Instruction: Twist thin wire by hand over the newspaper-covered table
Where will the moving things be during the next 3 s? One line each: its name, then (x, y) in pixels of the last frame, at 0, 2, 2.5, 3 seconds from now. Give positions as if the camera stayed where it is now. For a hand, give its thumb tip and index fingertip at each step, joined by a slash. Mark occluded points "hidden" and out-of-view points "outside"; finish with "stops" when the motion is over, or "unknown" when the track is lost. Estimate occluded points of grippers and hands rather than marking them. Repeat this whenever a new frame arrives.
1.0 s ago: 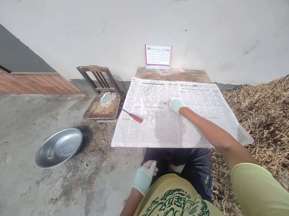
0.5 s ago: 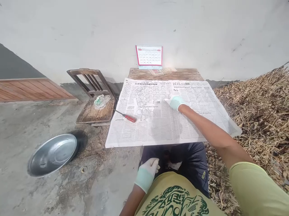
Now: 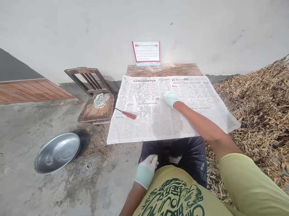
left hand: (157, 156)/(159, 158) (172, 144)/(172, 144) (172, 142)/(172, 149) (176, 146)/(172, 150)

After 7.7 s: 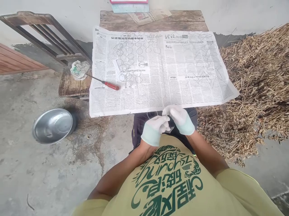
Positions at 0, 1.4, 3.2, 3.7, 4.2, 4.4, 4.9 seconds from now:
thin metal wire: (157, 113) (166, 115) (166, 119) (165, 121) (165, 122) (164, 118) (166, 116)
left hand: (169, 118)/(167, 122) (167, 118)/(168, 114) (155, 124)/(153, 128) unknown
right hand: (168, 109)/(164, 114) (172, 109)/(169, 113) (172, 111)/(173, 118) (171, 111)/(175, 120) (169, 113)/(165, 117) (174, 109)/(171, 114) (174, 107)/(171, 109)

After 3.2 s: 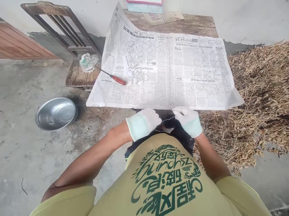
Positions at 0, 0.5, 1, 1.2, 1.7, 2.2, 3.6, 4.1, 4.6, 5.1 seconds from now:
thin metal wire: (168, 119) (168, 120) (167, 121) (167, 117) (169, 115) (166, 111) (165, 115) (164, 118) (160, 126) (167, 121)
right hand: (176, 111)/(175, 119) (174, 111)/(177, 120) (172, 113)/(168, 117) (177, 109)/(174, 114) (178, 108)/(174, 110) (177, 109)/(171, 108) (166, 119)/(170, 124) (163, 119)/(167, 124) (161, 131)/(164, 135) (164, 126)/(168, 130)

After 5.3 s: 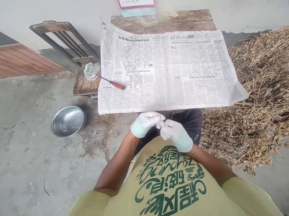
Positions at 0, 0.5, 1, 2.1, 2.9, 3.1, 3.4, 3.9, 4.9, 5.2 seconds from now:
thin metal wire: (168, 120) (173, 117) (173, 118) (163, 125) (165, 122) (165, 123) (166, 121) stops
left hand: (161, 117)/(163, 119) (165, 120)/(168, 120) (161, 114)/(166, 116) (159, 111)/(161, 117) (162, 113)/(163, 115) (158, 110)/(159, 109) (162, 124)/(164, 117) (161, 124)/(159, 128) (161, 116)/(162, 108) (161, 116)/(163, 112)
right hand: (163, 130)/(166, 134) (163, 132)/(165, 136) (162, 131)/(164, 135) (172, 126)/(168, 122) (168, 120)/(164, 123) (171, 116)/(167, 118) (173, 113)/(168, 112) stops

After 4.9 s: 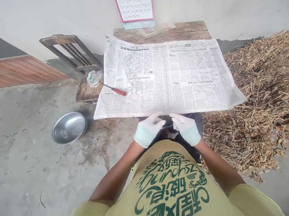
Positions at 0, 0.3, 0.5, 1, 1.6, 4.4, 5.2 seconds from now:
left hand: (162, 121)/(162, 113) (161, 120)/(164, 117) (161, 120)/(163, 116) (161, 119)/(162, 117) (163, 121)/(165, 120) (148, 121)/(151, 121) (160, 101)/(160, 105)

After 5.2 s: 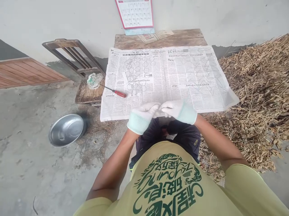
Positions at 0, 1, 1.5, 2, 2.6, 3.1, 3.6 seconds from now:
thin metal wire: (160, 110) (161, 113) (162, 114) (163, 116) stops
left hand: (160, 103)/(159, 106) (153, 105)/(154, 105) (162, 110)/(164, 113) (159, 115)/(161, 122) (161, 120)/(163, 126) (164, 121)/(163, 127) (165, 122)/(164, 128)
right hand: (163, 109)/(161, 113) (169, 103)/(166, 104) (167, 106)/(164, 105) (168, 109)/(165, 109) (171, 111)/(170, 111) (170, 111)/(168, 111) (168, 112)/(166, 111)

